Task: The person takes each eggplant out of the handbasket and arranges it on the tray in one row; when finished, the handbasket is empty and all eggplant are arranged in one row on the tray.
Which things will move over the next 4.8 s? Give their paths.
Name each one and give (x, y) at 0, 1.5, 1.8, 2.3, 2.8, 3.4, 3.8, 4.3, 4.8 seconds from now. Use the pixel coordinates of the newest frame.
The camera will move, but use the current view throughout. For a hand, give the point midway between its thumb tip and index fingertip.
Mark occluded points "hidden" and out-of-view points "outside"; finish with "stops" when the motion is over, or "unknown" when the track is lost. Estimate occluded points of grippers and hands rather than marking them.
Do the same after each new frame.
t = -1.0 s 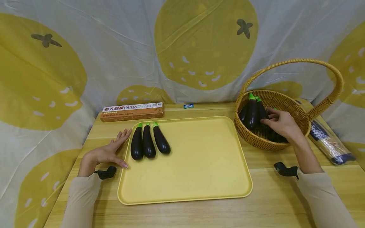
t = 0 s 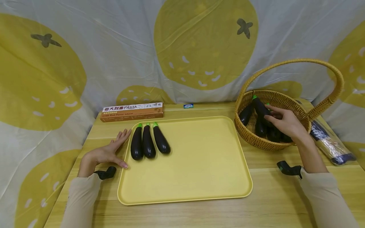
dark purple eggplant with green stem: (262, 110) (245, 135) (217, 133) (188, 134) (176, 136) (173, 137) stops
right hand: (262, 110) (250, 136) (217, 135) (185, 136) (173, 139) (169, 141) stops

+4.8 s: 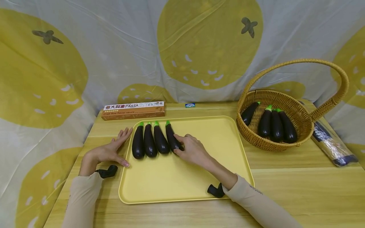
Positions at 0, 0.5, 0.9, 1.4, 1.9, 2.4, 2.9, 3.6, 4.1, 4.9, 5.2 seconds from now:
dark purple eggplant with green stem: (287, 126) (287, 126) (287, 126) (287, 126) (287, 126) (287, 126) (289, 126) (282, 126) (281, 125) (279, 123) (278, 121)
right hand: (170, 142) (169, 142) (169, 141) (178, 138) (222, 126) (266, 115) (280, 113) (274, 118) (278, 117) (276, 116) (276, 115)

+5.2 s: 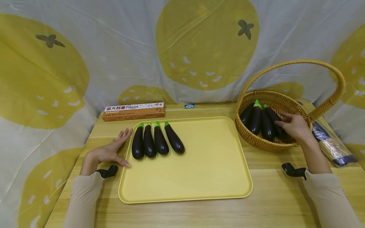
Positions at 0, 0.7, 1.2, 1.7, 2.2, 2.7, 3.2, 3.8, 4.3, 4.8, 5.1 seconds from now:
dark purple eggplant with green stem: (275, 121) (275, 122) (273, 117) (273, 115) (264, 130) (215, 132) (193, 135) (188, 137) (186, 139) stops
right hand: (275, 115) (273, 117) (274, 113) (273, 113) (267, 129) (213, 131) (188, 134) (183, 139) (180, 141) (178, 140) (178, 140)

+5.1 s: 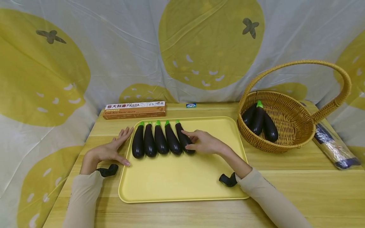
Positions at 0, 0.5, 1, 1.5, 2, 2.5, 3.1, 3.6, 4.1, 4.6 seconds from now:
right hand: (179, 139) (179, 139) (191, 133) (239, 120) (267, 116) (270, 121) (273, 118) (271, 118) stops

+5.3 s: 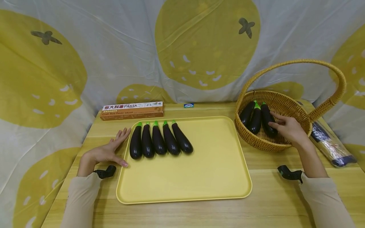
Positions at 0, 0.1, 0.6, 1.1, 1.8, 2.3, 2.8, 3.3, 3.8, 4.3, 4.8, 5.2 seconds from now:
dark purple eggplant with green stem: (268, 120) (268, 119) (270, 118) (249, 142) (198, 135) (193, 136) stops
right hand: (266, 116) (266, 115) (270, 116) (250, 140) (194, 134) (189, 137) (189, 138) (188, 138) (187, 137) (197, 130) (246, 117) (260, 114)

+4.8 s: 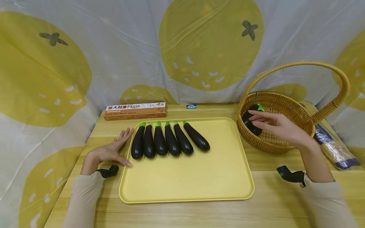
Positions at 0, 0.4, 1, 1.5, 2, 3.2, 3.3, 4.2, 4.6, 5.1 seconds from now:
dark purple eggplant with green stem: (258, 122) (258, 122) (259, 120) (268, 120) (273, 120) (271, 123) (271, 123) (275, 132) (242, 132) (214, 133)
right hand: (249, 118) (262, 116) (258, 119) (268, 118) (274, 118) (271, 119) (272, 120) (280, 127) (243, 129) (211, 131)

